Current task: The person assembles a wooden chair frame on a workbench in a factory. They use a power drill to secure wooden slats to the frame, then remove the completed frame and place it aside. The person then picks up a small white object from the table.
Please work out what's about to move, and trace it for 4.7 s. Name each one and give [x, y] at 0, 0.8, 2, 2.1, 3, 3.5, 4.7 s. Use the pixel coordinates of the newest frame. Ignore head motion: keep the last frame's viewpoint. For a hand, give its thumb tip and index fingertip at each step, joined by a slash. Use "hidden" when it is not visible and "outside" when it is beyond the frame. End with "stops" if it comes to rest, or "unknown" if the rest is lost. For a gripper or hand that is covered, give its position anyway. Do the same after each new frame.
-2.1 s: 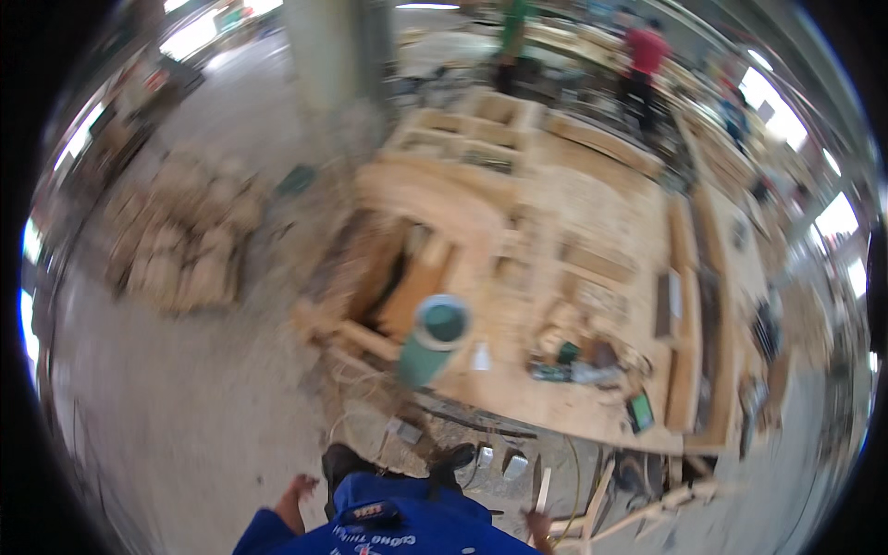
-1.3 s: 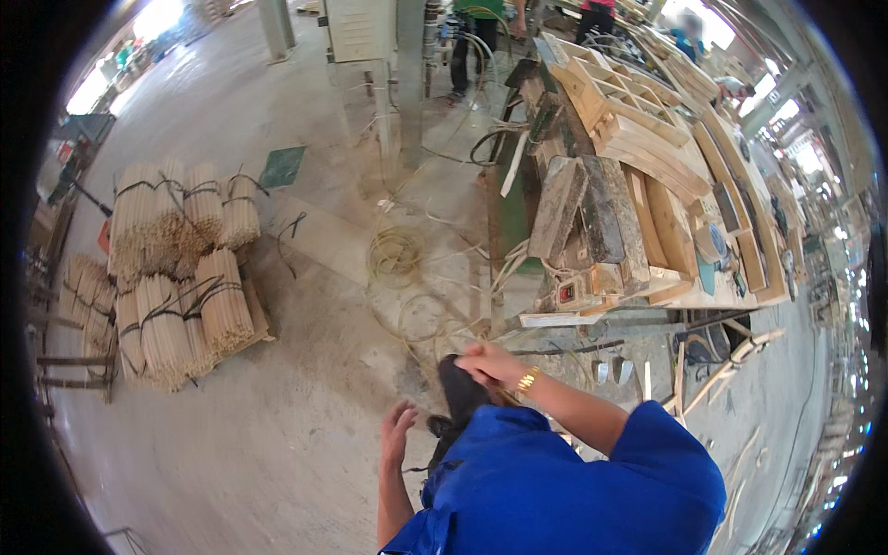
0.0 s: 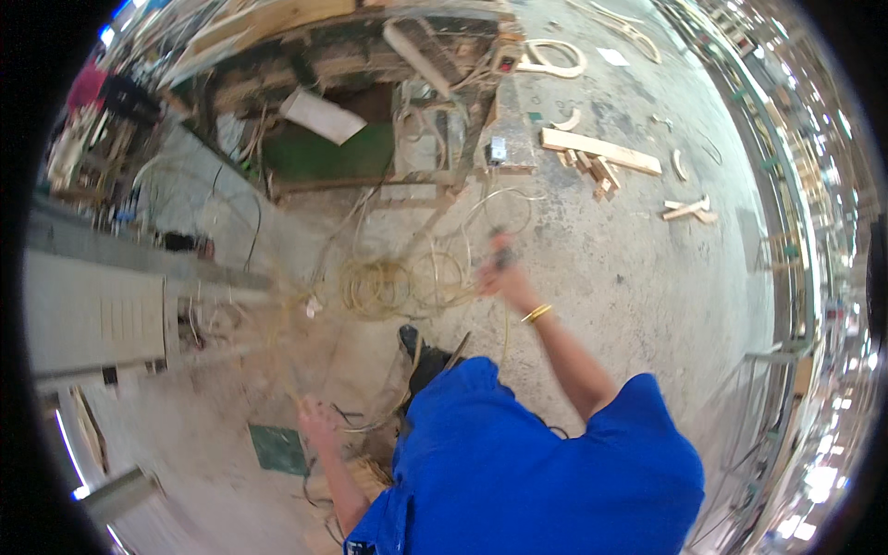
yellow air hose with orange-black coupler: [451, 298] [657, 412] [365, 315] [360, 332] [243, 373] [157, 377] [142, 276]
left hand: [309, 401]/[318, 402] [266, 413]/[265, 416] [352, 467]/[357, 467] [363, 470]/[369, 471] [256, 484]/[260, 480] [203, 478]/[210, 477] [99, 361]/[104, 365]
right hand: [483, 261]/[482, 255] [860, 379]/[847, 377] [347, 253]/[349, 267] [327, 278]/[333, 293] [247, 387]/[256, 384] [145, 375]/[151, 377] [141, 265]/[142, 269]

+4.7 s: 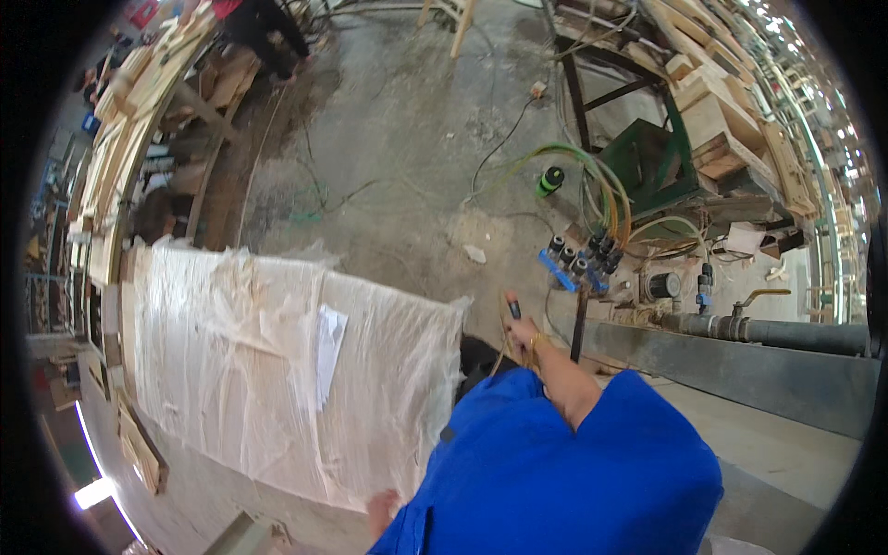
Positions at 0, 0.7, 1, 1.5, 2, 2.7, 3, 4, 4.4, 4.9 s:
yellow air hose with orange-black coupler: [519, 340] [516, 277] [505, 243] [490, 183] [471, 127] [451, 32] [454, 66] [466, 27] [387, 1] [226, 17]
left hand: [386, 485]/[394, 484] [447, 435]/[455, 439] [402, 405]/[411, 410] [312, 290]/[293, 299] [301, 265]/[279, 281] [423, 6]/[440, 15] [424, 9]/[429, 21] outside/[458, 3] outside [231, 7]/[229, 5]
right hand: [504, 322]/[505, 328] [513, 282]/[520, 286] [496, 248]/[498, 252] [497, 193]/[506, 195] [469, 133]/[475, 140] [425, 7]/[425, 4] [707, 75]/[709, 81] outside outside outside

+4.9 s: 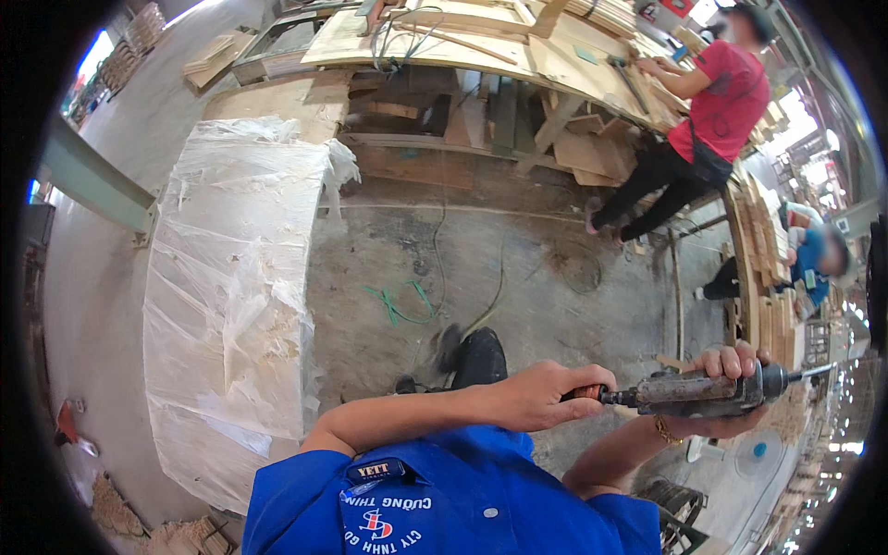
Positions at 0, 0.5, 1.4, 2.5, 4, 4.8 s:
yellow air hose with orange-black coupler: [583, 394] [599, 209] [540, 90] [587, 7] hidden hidden
gray pneumatic drill: [710, 391] [678, 127] [492, 73] [535, 21] [515, 13] [528, 19]
left hand: [594, 413]/[611, 388] [623, 221]/[603, 218] [470, 64]/[488, 54] [475, 16]/[472, 4] [491, 4]/[475, 3] [485, 0]/[467, 7]
right hand: [766, 409]/[768, 354] [704, 129]/[675, 101] [476, 51]/[455, 70] [520, 22]/[534, 20] [502, 14]/[509, 11] [524, 16]/[524, 15]

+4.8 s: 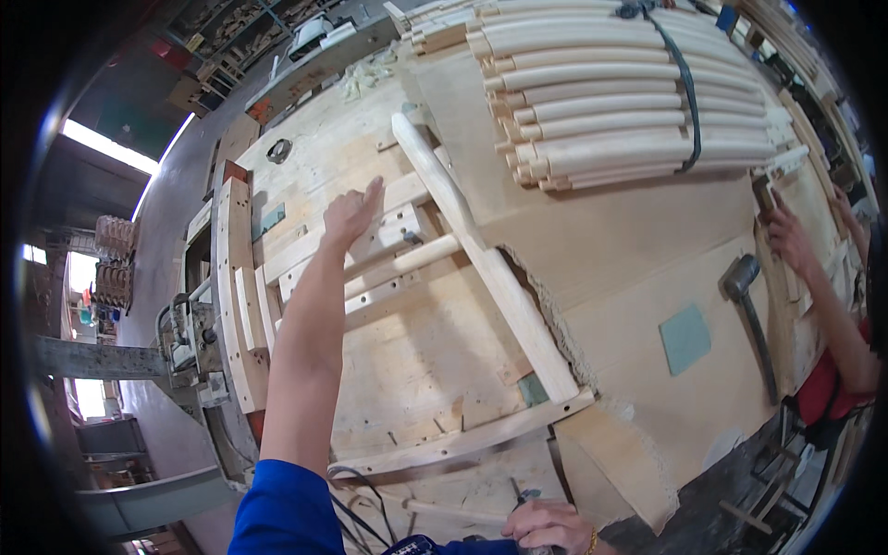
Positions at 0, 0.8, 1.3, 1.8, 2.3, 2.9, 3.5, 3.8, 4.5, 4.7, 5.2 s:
gray pneumatic drill: [538, 536] [539, 547] outside outside [558, 534] [538, 536] [526, 554] [553, 551] [529, 534] [536, 531] [539, 531]
left hand: [380, 180]/[363, 209] [461, 244]/[449, 212] [485, 210]/[481, 225] [479, 199]/[468, 210] [456, 272]/[436, 234] [462, 270]/[439, 235] [375, 251]/[342, 222] [369, 245]/[338, 217] [373, 255]/[340, 226] [372, 254]/[340, 226] [371, 261]/[336, 234]
right hand: outside/[523, 542] outside/[524, 532] outside/[527, 544] outside/[530, 548] [530, 554]/[542, 532] [518, 548]/[520, 530] [498, 554]/[505, 530] outside/[530, 541] [516, 544]/[507, 527] [521, 553]/[517, 530] [526, 554]/[521, 531]

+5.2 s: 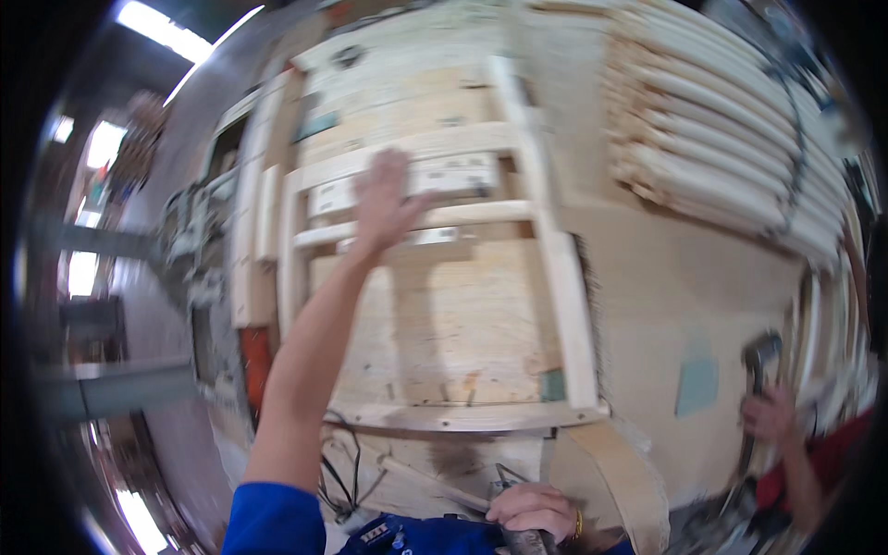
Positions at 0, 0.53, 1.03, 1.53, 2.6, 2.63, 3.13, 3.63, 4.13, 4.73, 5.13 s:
gray pneumatic drill: [524, 530] [548, 521] [567, 521] [565, 545] [573, 497] [581, 435] [429, 119] [429, 147] [427, 148] [452, 121] [387, 136]
left hand: [433, 194]/[404, 153] [458, 182]/[423, 141] [465, 182]/[433, 142] [467, 179]/[438, 144] [396, 204]/[394, 185] [388, 198]/[390, 179] [442, 159]/[406, 58] [424, 152]/[448, 65] [419, 151]/[443, 66] [449, 244]/[439, 195] [446, 244]/[419, 211]
right hand: [502, 548]/[510, 526] [543, 515]/[530, 502] [545, 528]/[603, 490] [552, 541]/[600, 517] [505, 463]/[627, 364] [492, 397]/[602, 285] [397, 146]/[428, 113] [405, 161]/[430, 124] [407, 159]/[431, 122] [410, 143]/[427, 113] [348, 154]/[370, 111]

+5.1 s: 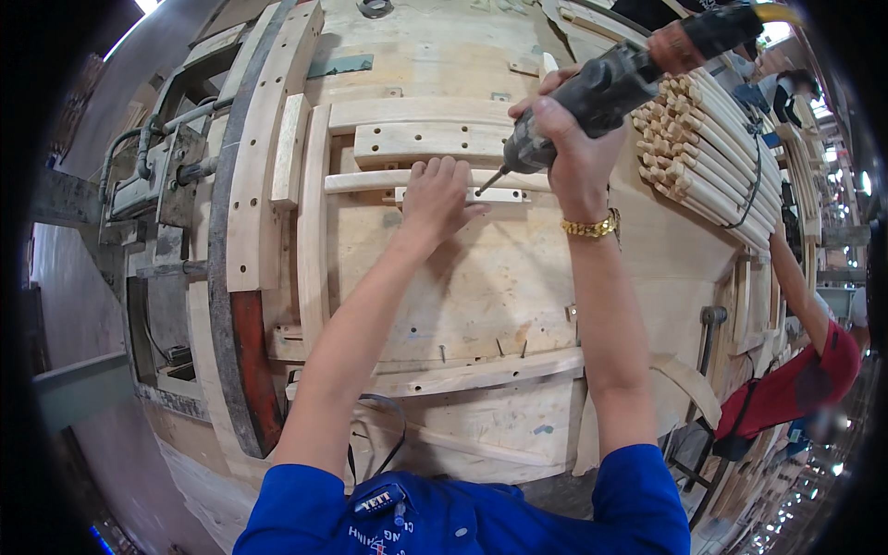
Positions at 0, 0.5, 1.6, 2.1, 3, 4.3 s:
yellow air hose with orange-black coupler: [770, 14] outside outside outside [835, 166] [815, 112]
gray pneumatic drill: [583, 108] [535, 124] [477, 108] [545, 99] [617, 188] [650, 159]
left hand: [484, 209]/[463, 176] [488, 210]/[464, 177] [456, 209]/[435, 177] [472, 209]/[449, 175] [534, 201]/[524, 152] [515, 205]/[498, 175]
right hand: [535, 105]/[553, 78] [489, 134]/[505, 102] [434, 124]/[450, 96] [487, 104]/[510, 63] [583, 182]/[606, 154] [614, 141]/[628, 124]

